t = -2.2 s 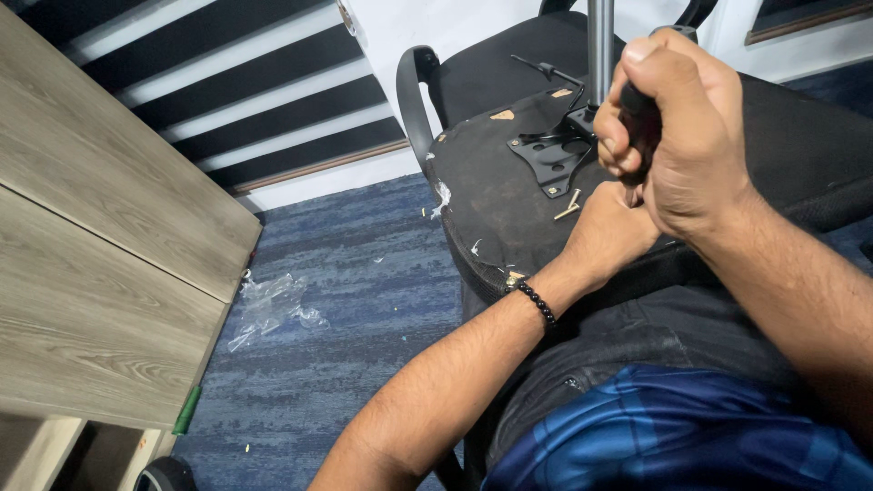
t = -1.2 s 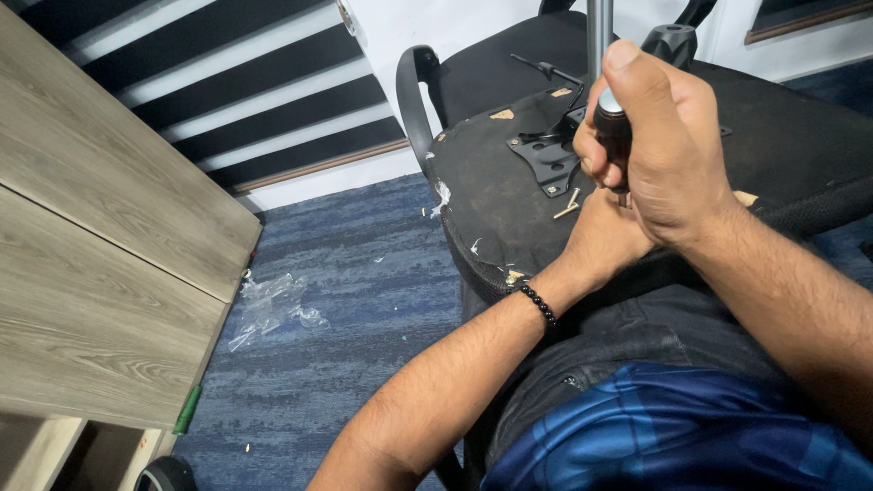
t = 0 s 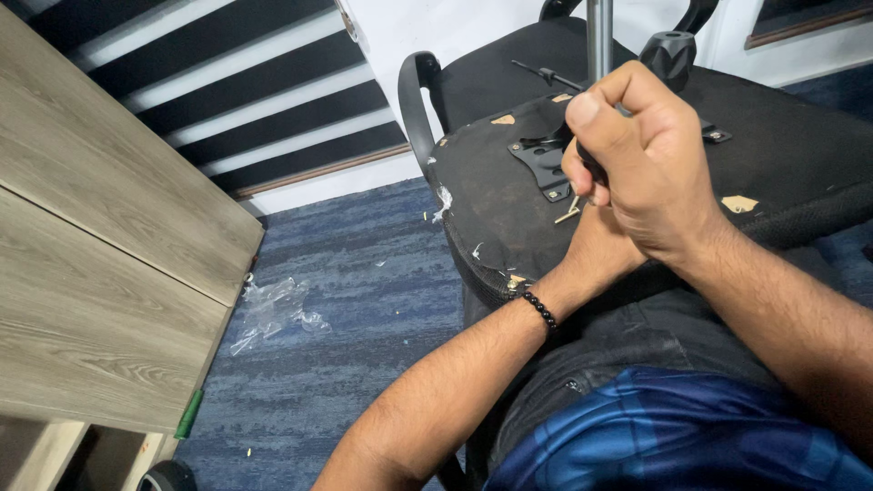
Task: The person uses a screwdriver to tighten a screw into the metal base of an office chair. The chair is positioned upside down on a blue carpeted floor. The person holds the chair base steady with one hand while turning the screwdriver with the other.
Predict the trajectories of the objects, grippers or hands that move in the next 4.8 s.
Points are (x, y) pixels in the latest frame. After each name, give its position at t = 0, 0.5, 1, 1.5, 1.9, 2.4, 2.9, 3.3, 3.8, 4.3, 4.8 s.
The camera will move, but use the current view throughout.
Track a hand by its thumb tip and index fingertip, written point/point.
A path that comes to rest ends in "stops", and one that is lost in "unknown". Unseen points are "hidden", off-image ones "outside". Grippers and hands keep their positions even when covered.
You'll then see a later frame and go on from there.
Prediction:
screwdriver with red-black handle and silver cap: (595, 161) (600, 151) (601, 151) (601, 153) (602, 162) (605, 161) (616, 161) (618, 160) (616, 158) (616, 161) (614, 165)
left hand: (670, 223)/(657, 206) (671, 222)/(661, 224) (673, 220)/(658, 223) (675, 220)/(661, 214) (679, 223)/(664, 206) (679, 229)/(663, 204) (678, 229)/(663, 195) (683, 230)/(663, 196) (682, 228)/(661, 182) (681, 227)/(658, 189) (682, 232)/(660, 190)
right hand: (581, 106)/(584, 131) (597, 91)/(602, 132) (599, 91)/(601, 135) (602, 90)/(591, 147) (605, 87)/(585, 173) (610, 88)/(587, 175) (659, 92)/(599, 174) (642, 95)/(598, 172) (634, 98)/(595, 172) (638, 102)/(594, 175) (634, 112)/(595, 180)

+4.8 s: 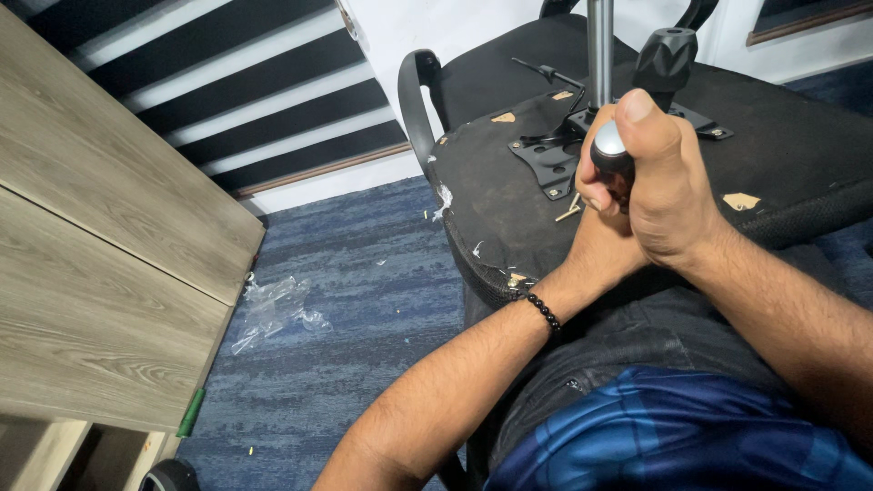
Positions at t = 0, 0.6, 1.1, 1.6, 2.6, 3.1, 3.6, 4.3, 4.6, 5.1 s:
screwdriver with red-black handle and silver cap: (612, 162) (610, 167) (610, 167) (610, 167) (613, 178) (618, 184) (617, 185) (647, 141) (629, 133) (620, 113)
left hand: (681, 229)/(658, 187) (677, 226)/(656, 187) (676, 225)/(655, 183) (675, 225)/(655, 190) (681, 225)/(652, 179) (678, 223)/(645, 171) (678, 227)/(657, 191) (677, 223)/(652, 214) (671, 200)/(672, 206) (672, 204)/(673, 217)
right hand: (632, 109)/(593, 177) (641, 117)/(593, 186) (643, 116)/(594, 188) (644, 117)/(591, 188) (644, 129)/(596, 197) (647, 139)/(599, 201) (648, 136)/(600, 202) (667, 77)/(648, 100) (628, 65)/(619, 101) (638, 38)/(602, 104)

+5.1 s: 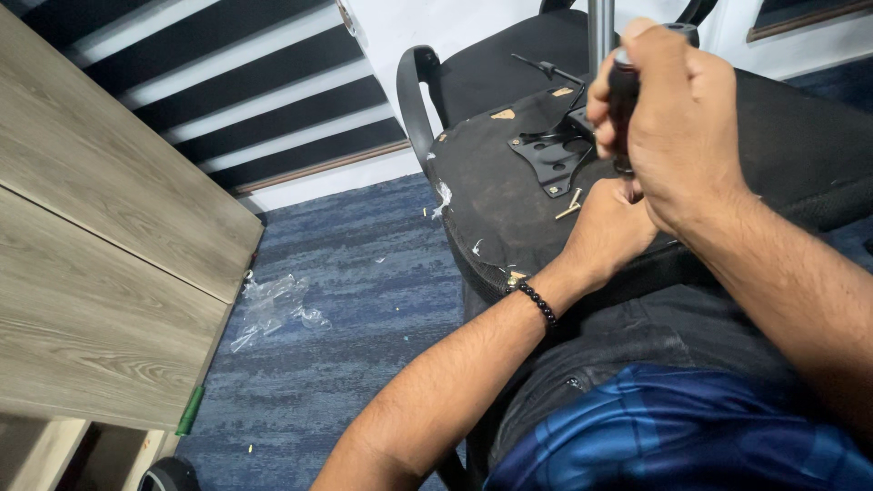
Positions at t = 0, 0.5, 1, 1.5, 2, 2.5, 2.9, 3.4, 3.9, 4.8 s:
screwdriver with red-black handle and silver cap: (622, 109) (617, 131) (627, 114) (626, 131) (613, 143) (642, 98) (612, 120) (650, 104) (637, 100) (663, 97)
left hand: (675, 200)/(675, 214) (670, 201)/(665, 200) (671, 191)/(676, 213) (671, 213)/(671, 221) (666, 199)/(659, 197) (682, 204)/(676, 218) (674, 199)/(674, 206) (662, 206)/(665, 218) (661, 207)/(676, 214) (671, 200)/(680, 210)
right hand: (641, 32)/(604, 99) (606, 61)/(615, 79) (638, 17)/(634, 60) (623, 64)/(601, 129) (610, 87)/(574, 109) (584, 65)/(636, 49) (616, 84)/(589, 66) (598, 94)/(639, 52) (594, 89)/(656, 50) (613, 81)/(658, 68)

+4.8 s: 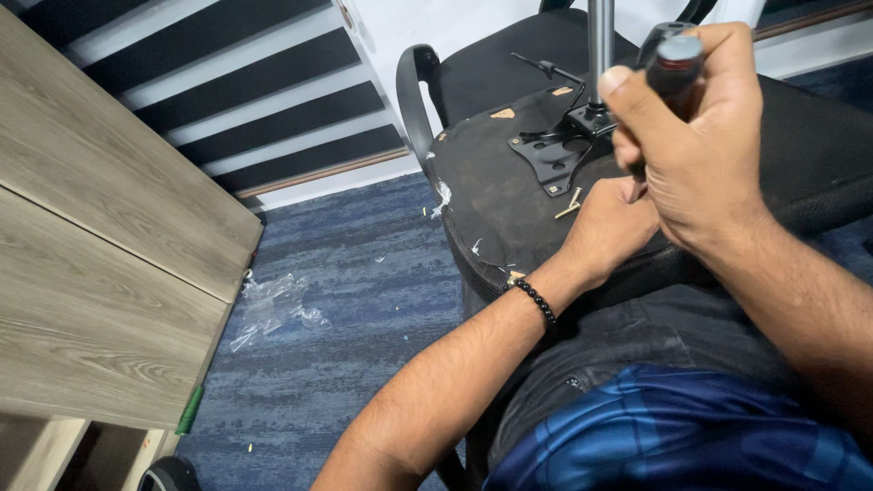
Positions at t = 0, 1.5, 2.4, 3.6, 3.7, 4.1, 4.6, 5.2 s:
screwdriver with red-black handle and silver cap: (664, 93) (644, 130) (634, 113) (636, 130) (635, 130) (628, 134) (626, 136) (620, 140)
left hand: (671, 197)/(680, 207) (679, 201)/(669, 210) (675, 201)/(667, 214) (684, 208)/(673, 196) (682, 206)/(672, 196) (678, 212)/(664, 212) (679, 210)/(662, 207) (680, 208)/(665, 199)
right hand: (614, 76)/(659, 63) (628, 87)/(618, 112) (631, 87)/(647, 88) (681, 72)/(608, 141) (682, 72)/(609, 141) (670, 88)/(604, 150) (666, 89)/(603, 151) (652, 80)/(593, 150)

